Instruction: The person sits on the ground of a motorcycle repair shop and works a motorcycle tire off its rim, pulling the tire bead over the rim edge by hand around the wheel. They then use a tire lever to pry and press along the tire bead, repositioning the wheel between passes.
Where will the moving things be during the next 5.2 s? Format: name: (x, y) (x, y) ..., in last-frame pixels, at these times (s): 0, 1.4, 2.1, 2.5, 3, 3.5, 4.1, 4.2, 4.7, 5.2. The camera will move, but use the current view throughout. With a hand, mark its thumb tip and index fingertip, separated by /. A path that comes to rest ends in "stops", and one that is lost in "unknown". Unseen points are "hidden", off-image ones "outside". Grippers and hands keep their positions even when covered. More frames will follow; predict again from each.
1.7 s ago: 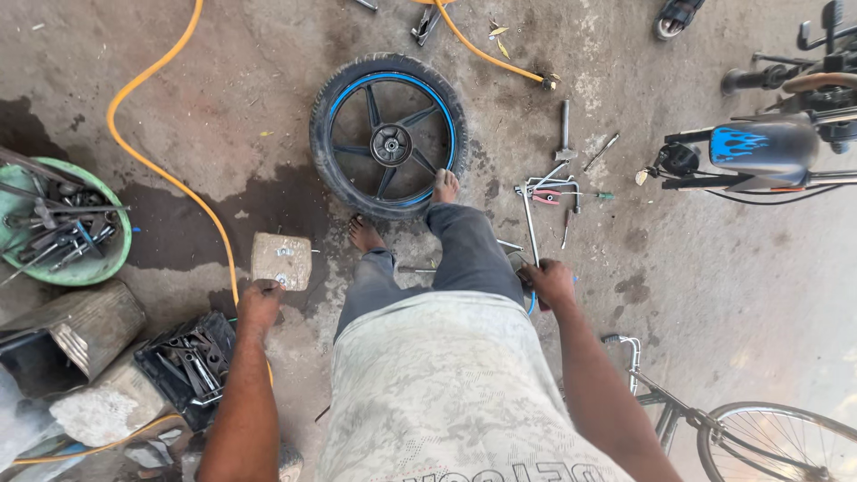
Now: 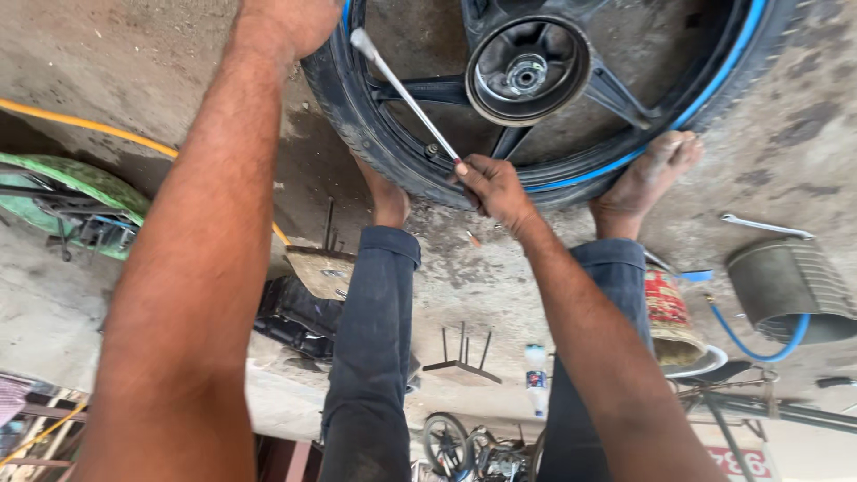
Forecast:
black motorcycle wheel with blue rim stripe and tire: (528, 64) (516, 55) (509, 57) (517, 56) (510, 48) (512, 59) (514, 57) (513, 58) (514, 61) (505, 53)
steel tire lever with red handle: (430, 127) (313, 141) (450, 145) (443, 142) (375, 199) (323, 190) (488, 144) (473, 145) (461, 151) (469, 173)
left hand: outside/(326, 3) outside (366, 14)/outside (362, 63)/(284, 6) (360, 66)/(296, 15) (379, 58)/(286, 5) (357, 40)/outside (353, 45)/(280, 1) (359, 85)/(304, 60) (375, 99)/(312, 70)
right hand: (460, 165)/(455, 184) (340, 159)/(355, 161) (479, 178)/(492, 175) (471, 179)/(481, 177) (373, 239)/(371, 231) (493, 157)/(507, 150) (499, 180)/(524, 190) (497, 171)/(527, 187) (479, 166)/(516, 180) (494, 196)/(487, 209)

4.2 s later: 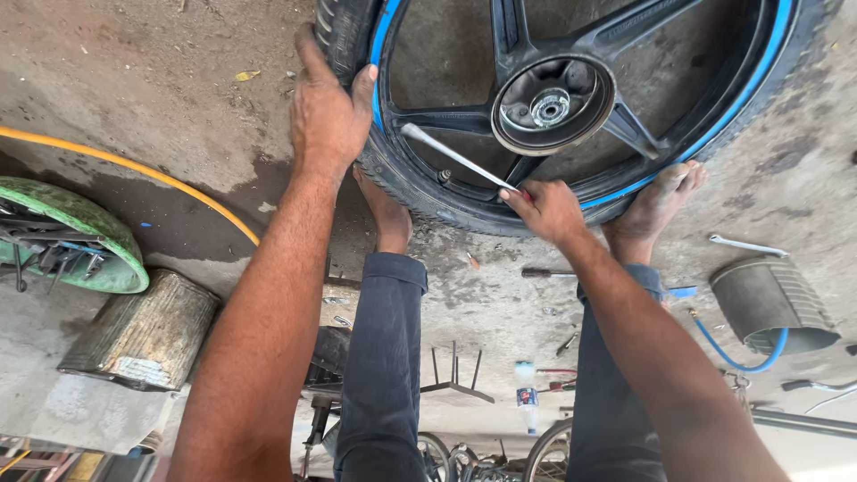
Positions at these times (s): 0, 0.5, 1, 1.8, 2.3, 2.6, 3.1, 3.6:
black motorcycle wheel with blue rim stripe and tire: (552, 98) (554, 101) (557, 101) (558, 106) (556, 105) (558, 105) (558, 97) (532, 89)
steel tire lever with red handle: (478, 170) (466, 176) (485, 201) (387, 251) (356, 240) (338, 241) (377, 222) (512, 241)
left hand: (369, 73)/(297, 27) (372, 112)/(315, 86) (388, 126)/(323, 95) (385, 135)/(320, 87) (378, 131)/(323, 85) (380, 132)/(308, 84) (391, 128)/(304, 85) (372, 118)/(312, 47)
right hand: (503, 196)/(530, 211) (486, 192)/(520, 205) (512, 225)/(503, 237) (380, 287)/(375, 286) (563, 185)/(572, 180) (642, 185)/(681, 169) (340, 256)/(350, 263) (489, 298)/(499, 305)

